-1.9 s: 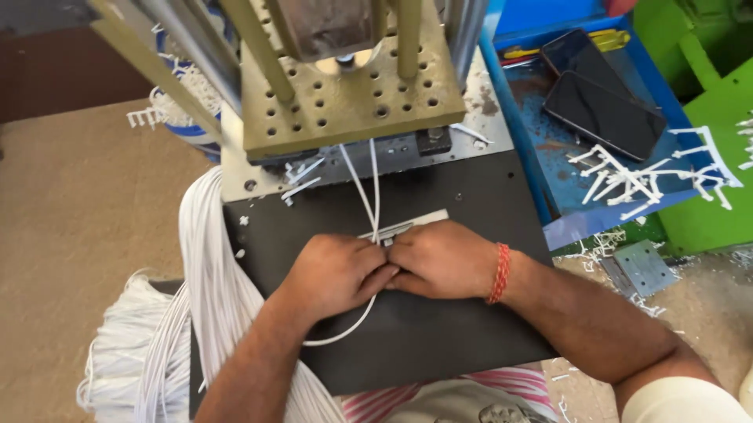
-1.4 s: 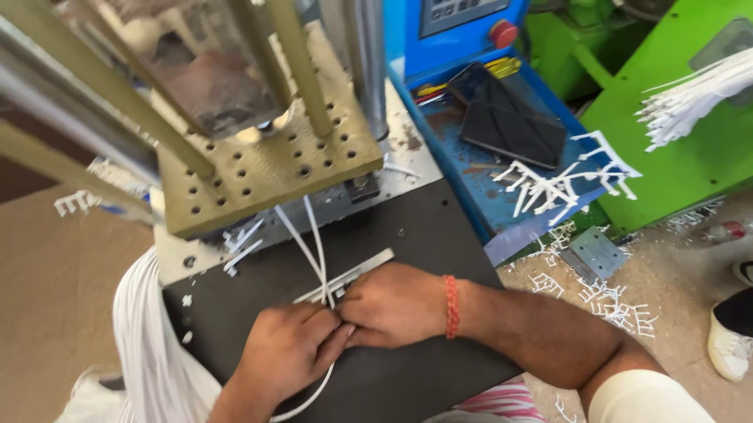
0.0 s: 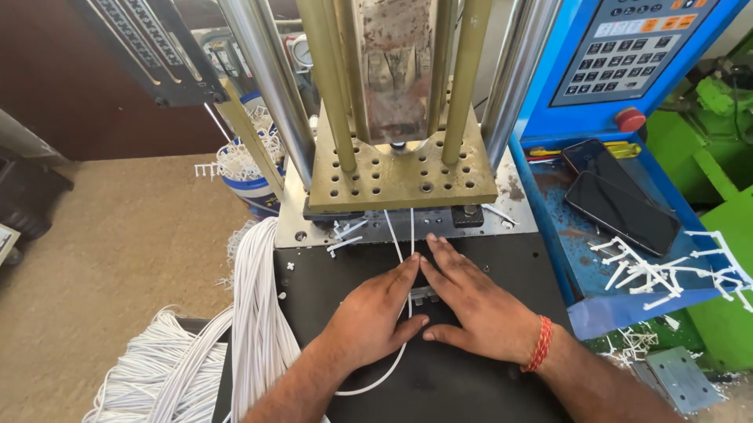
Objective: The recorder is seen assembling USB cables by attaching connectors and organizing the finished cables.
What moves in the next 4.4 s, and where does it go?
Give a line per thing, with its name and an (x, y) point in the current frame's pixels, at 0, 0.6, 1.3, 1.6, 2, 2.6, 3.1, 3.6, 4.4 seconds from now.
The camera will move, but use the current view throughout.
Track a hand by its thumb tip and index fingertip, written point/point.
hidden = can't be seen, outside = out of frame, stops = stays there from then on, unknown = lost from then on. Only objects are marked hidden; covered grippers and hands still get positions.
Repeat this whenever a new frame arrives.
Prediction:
left hand: (423, 324)/(413, 255) (420, 318)/(413, 261) (421, 314)/(414, 262) (417, 314)/(411, 261) stops

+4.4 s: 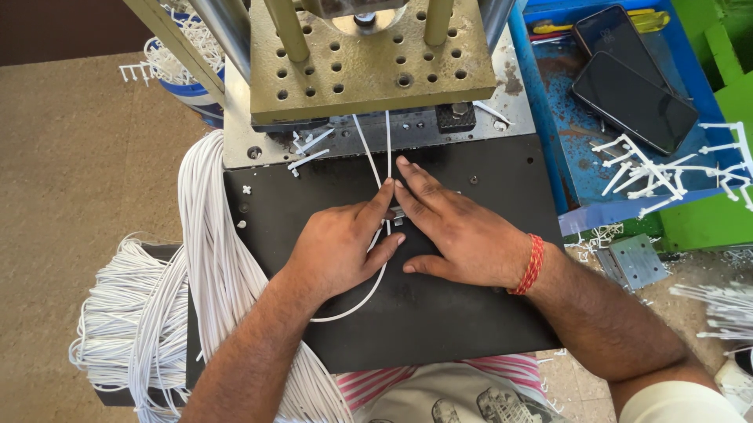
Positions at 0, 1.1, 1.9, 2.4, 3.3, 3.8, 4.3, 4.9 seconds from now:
metal connector jig bar: hidden hidden hidden hidden hidden hidden (376, 42) (392, 28)
left hand: (397, 240)/(389, 182) (397, 242)/(388, 184) (398, 283)/(396, 201) (398, 285)/(393, 202) (395, 285)/(392, 202) (400, 275)/(396, 195) stops
right hand: (410, 271)/(398, 185) (411, 271)/(398, 186) (422, 277)/(403, 204) (415, 283)/(402, 207) (411, 283)/(403, 208) (410, 225)/(406, 175) (431, 38)/(432, 26) (457, 9)/(460, 20)

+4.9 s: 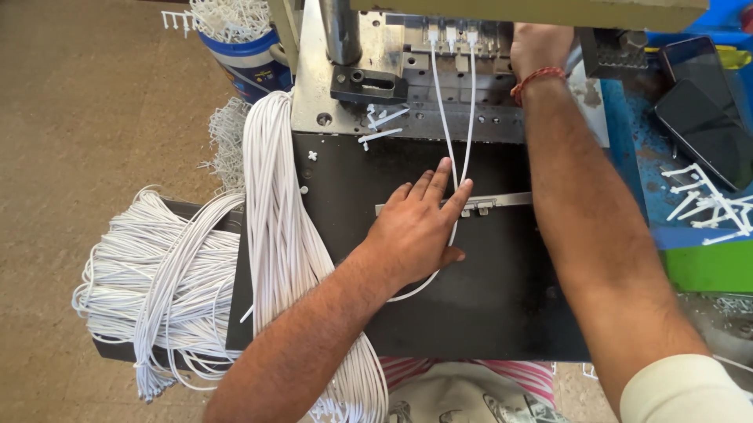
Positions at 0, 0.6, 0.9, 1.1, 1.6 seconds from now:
metal connector jig bar: (459, 22) (475, 53) (483, 101) (494, 101) (486, 102)
pair of white USB cables: (458, 188) (458, 213) (458, 222) (464, 228) (459, 232)
left hand: (457, 257)/(465, 178) (475, 228)/(438, 128) (438, 155)/(398, 125) (441, 166)/(451, 163) (458, 190)/(466, 196)
right hand: (528, 15)/(528, 26) (538, 52)/(529, 66) (496, 151)/(505, 162) (512, 160)/(523, 159) (517, 165)/(527, 156)

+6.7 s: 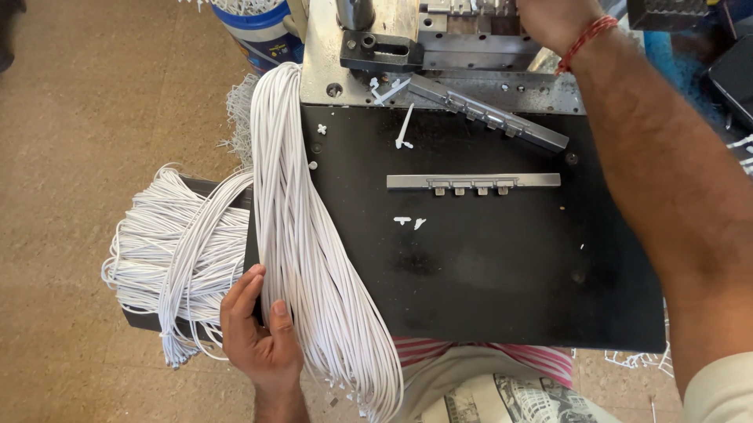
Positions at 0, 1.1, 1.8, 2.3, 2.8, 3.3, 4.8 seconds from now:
metal connector jig bar: (473, 182) (473, 182) (450, 190) (458, 181) (482, 164) (487, 176) (473, 168)
white plastic sprue scraps: (389, 90) (389, 90) (379, 160) (669, 200) (722, 174) (724, 186) (724, 186)
right hand: (525, 10)/(528, 14) (473, 87)/(446, 85) (404, 175)/(398, 171) (737, 235)/(699, 202) (746, 188)/(739, 162) outside (467, 213)/(478, 125)

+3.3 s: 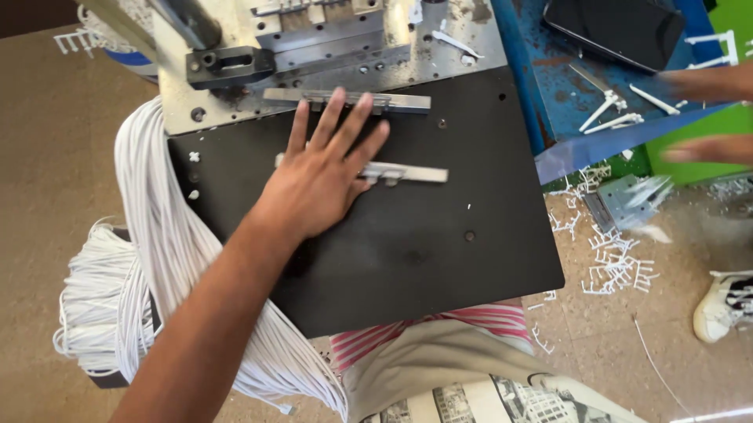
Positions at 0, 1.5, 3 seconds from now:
left hand: (365, 180)/(377, 125) (359, 179)/(339, 119) (360, 180)/(341, 122)
right hand: (651, 154)/(648, 78) (367, 209)/(351, 123) (362, 213)/(350, 126)

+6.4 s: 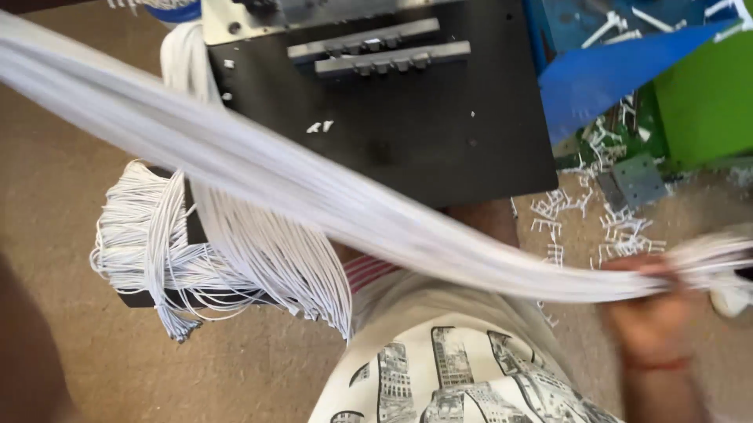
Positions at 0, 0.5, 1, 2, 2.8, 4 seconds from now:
long bundle of white cables: (341, 206) (316, 219) (268, 245) (274, 230) (248, 227) (236, 235)
right hand: (635, 263)/(627, 272) (412, 268)/(393, 188) (264, 289)/(268, 284) (250, 193)/(271, 171) (218, 145)/(234, 140) (160, 168)/(181, 164)

